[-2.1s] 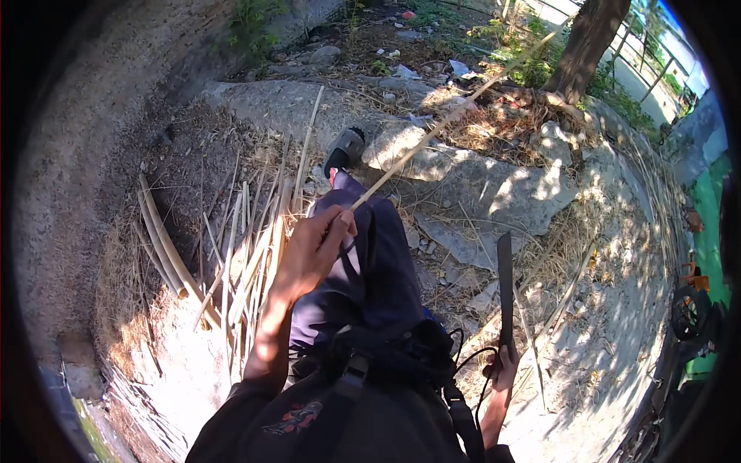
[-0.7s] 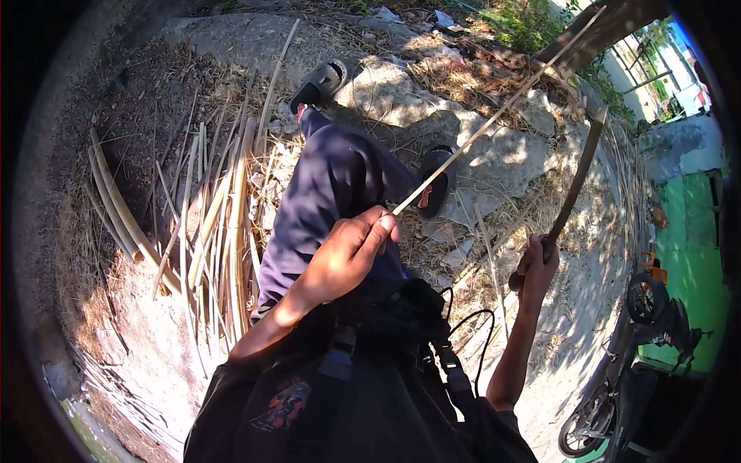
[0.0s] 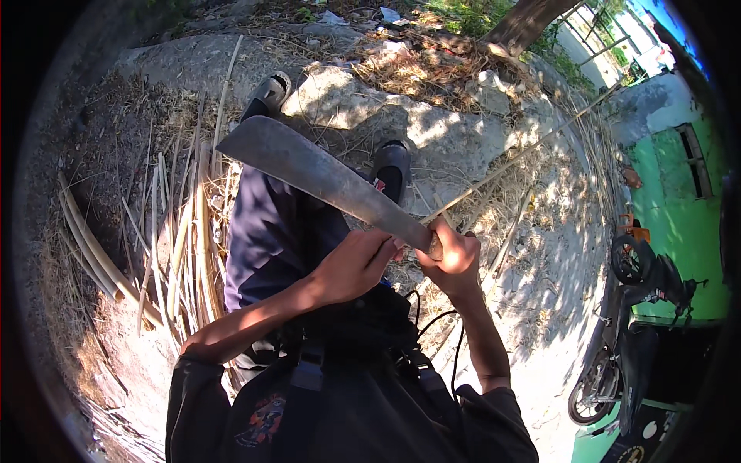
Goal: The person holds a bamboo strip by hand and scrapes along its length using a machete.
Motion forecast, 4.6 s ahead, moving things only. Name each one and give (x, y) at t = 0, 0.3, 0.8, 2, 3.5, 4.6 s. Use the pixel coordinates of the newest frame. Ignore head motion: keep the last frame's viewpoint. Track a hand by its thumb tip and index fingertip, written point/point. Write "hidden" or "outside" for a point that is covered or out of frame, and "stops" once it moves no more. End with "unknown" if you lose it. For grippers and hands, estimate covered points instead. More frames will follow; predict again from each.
machete: (342, 188) (331, 186) (377, 134) (318, 135) (538, 124) (333, 128)
thin bamboo strip: (480, 184) (468, 190) (454, 180) (442, 124) (448, 172) (433, 141)
left hand: (397, 242)/(394, 251) (395, 245)/(387, 251) (385, 240)/(381, 241) (366, 221)/(364, 239) (360, 233)/(349, 234) (360, 222)/(360, 223)
right hand: (418, 242)/(430, 232) (415, 239)/(429, 225) (430, 220)/(444, 217) (407, 199)/(416, 182) (469, 157)/(470, 161) (402, 211)/(414, 191)

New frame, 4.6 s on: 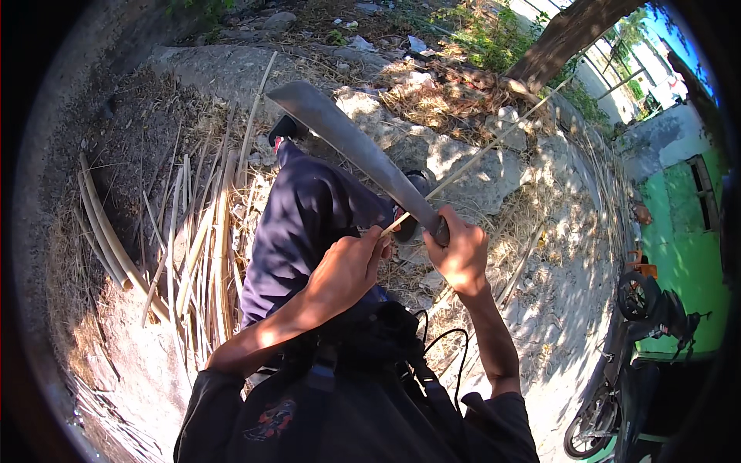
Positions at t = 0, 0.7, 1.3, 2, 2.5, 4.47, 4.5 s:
machete: (365, 156) (367, 144) (358, 148) (479, 100) (501, 120) (320, 111) (318, 113)
thin bamboo strip: (454, 176) (433, 178) (429, 174) (424, 184) (435, 178) (415, 146) (415, 146)
left hand: (383, 243)/(383, 245) (356, 252)/(349, 253) (351, 249)/(344, 248) (336, 250)/(328, 253) (355, 245)/(340, 221) (340, 235)/(335, 231) (341, 233)/(335, 230)
right hand: (421, 237)/(434, 220) (424, 219)/(435, 208) (419, 213)/(430, 199) (450, 175)/(443, 180) (447, 174)/(448, 174) (404, 189)/(416, 174) (400, 194)/(411, 178)

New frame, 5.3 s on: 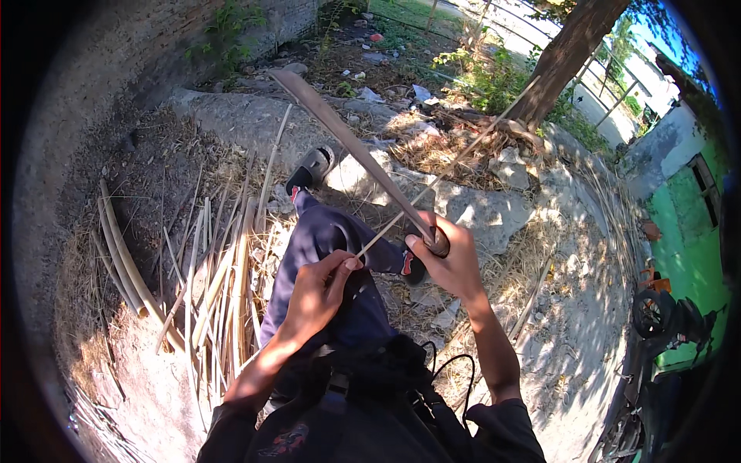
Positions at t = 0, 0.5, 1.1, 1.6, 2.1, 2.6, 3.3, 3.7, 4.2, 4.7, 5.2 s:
machete: (365, 160) (459, 131) (427, 140) (351, 210) (373, 195) (476, 157) (484, 230) (395, 213) (375, 216) (469, 174) (372, 223)
thin bamboo strip: (424, 192) (432, 216) (444, 198) (462, 202) (459, 208) (430, 231) (442, 221) (474, 226) (459, 228) (434, 221) (457, 225)
left hand: (351, 264)/(356, 267) (364, 271)/(364, 268) (393, 250)/(390, 277) (398, 263)/(398, 256) (400, 268)/(390, 272) (369, 285)/(359, 287) (385, 258)/(377, 277) (416, 265)/(414, 286) (409, 269)/(400, 287) (383, 267)/(378, 286) (401, 274)/(398, 280)
right hand: (410, 240)/(415, 219) (423, 221)/(424, 224) (431, 232)/(437, 238) (424, 256)/(436, 248) (439, 241)/(449, 235) (479, 223)/(485, 229) (479, 283)/(485, 288) (441, 273)/(451, 261) (432, 262)/(442, 255) (467, 239)/(476, 234) (431, 267)/(444, 256)

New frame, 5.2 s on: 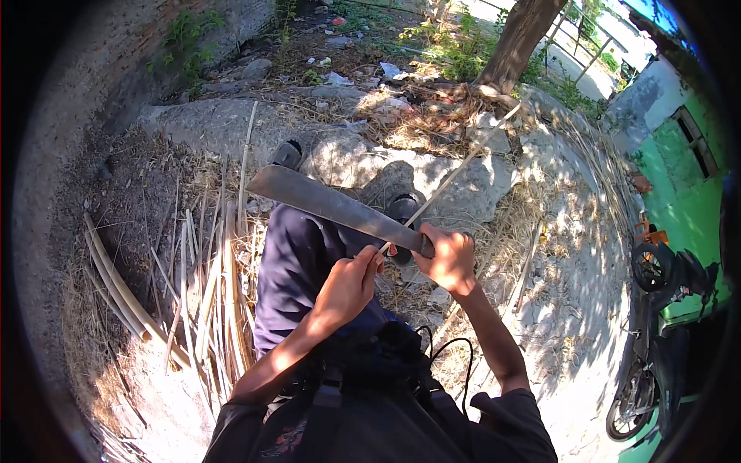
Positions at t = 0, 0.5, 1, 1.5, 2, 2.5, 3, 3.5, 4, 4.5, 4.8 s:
machete: (344, 211) (382, 168) (480, 144) (499, 133) (525, 134) (440, 151) (331, 206) (324, 218) stops
thin bamboo strip: (431, 200) (417, 209) (419, 206) (429, 199) (429, 213) (426, 191) (429, 192) (428, 197) stops
left hand: (379, 259)/(376, 266) (364, 273)/(360, 276) (350, 275)/(354, 290) (389, 260)/(384, 241) (378, 268)/(378, 262) (379, 244)/(384, 273) (391, 250)/(396, 270) (392, 253)/(392, 272) (389, 252)/(392, 271) stops
right hand: (412, 247)/(424, 234) (432, 224)/(439, 216) (450, 194)/(443, 198) (444, 185)/(446, 190) (465, 175)/(469, 182) (440, 218)/(447, 220) (407, 246)/(417, 238) (407, 251)/(409, 239) (403, 252)/(409, 242) (404, 250)/(406, 238) (404, 251)/(411, 242)

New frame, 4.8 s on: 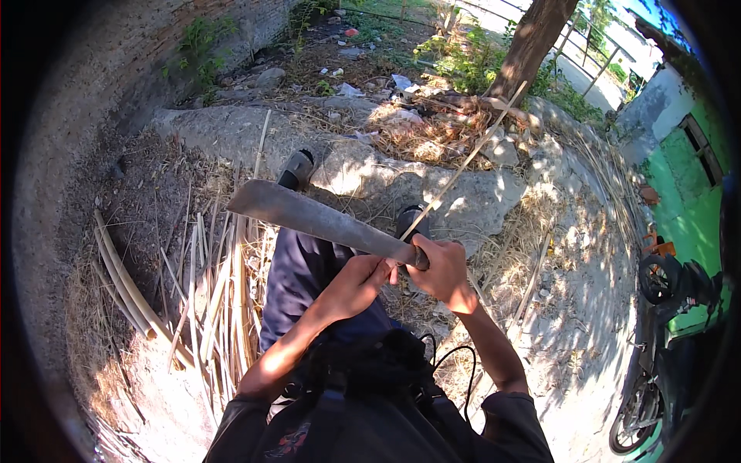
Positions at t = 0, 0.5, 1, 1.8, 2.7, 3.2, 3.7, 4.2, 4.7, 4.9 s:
machete: (331, 225) (330, 226) (329, 227) (327, 227) (368, 196) (362, 192) (368, 197) (406, 180) (396, 192) (408, 181)
thin bamboo strip: (431, 205) (429, 205) (429, 204) (427, 205) (413, 202) (413, 206) (410, 216) (402, 240) (394, 244) (393, 244)
left hand: (394, 260)/(393, 279) (394, 259)/(392, 279) (392, 260)/(391, 279) (391, 260)/(390, 280) (375, 263)/(364, 286) (374, 264)/(364, 285) (368, 275)/(359, 294) (359, 295)/(347, 315) (350, 300)/(338, 321) (349, 301)/(339, 320)
right hand: (411, 259)/(417, 251) (409, 260)/(416, 249) (408, 258)/(415, 250) (408, 256)/(414, 250) (435, 230)/(439, 214) (422, 236)/(428, 223) (431, 234)/(437, 224) (438, 230)/(444, 218) (440, 232)/(445, 221) (444, 224)/(450, 216)

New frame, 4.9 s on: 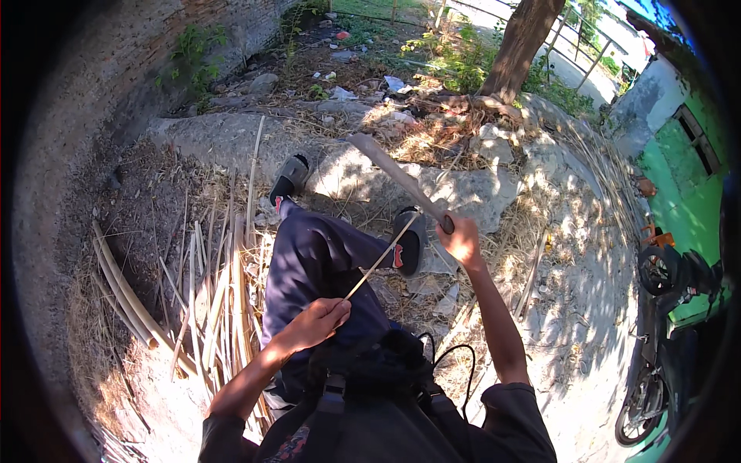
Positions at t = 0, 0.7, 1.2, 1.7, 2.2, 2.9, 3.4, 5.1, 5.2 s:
machete: (405, 182) (395, 192) (436, 179) (502, 225) (476, 296) (460, 157) (436, 163) (519, 164) (526, 164)
thin bamboo strip: (391, 245) (391, 245) (382, 256) (321, 244) (385, 211) (407, 215) (416, 228) (417, 248) (421, 246)
left hand: (349, 303)/(340, 323) (342, 304)/(332, 324) (332, 307)/(321, 327) (280, 301)/(277, 317) (333, 257)/(331, 272) (359, 266)/(355, 278) (366, 269)/(366, 295) (356, 297)/(338, 299) (353, 294)/(337, 297)
right hand: (443, 223)/(449, 215) (444, 223)/(448, 219) (456, 221)/(462, 216) (492, 244)/(495, 252) (467, 313)/(466, 325) (476, 232)/(469, 240) (438, 242)/(441, 241) (478, 211)/(481, 213) (485, 209)/(486, 212)

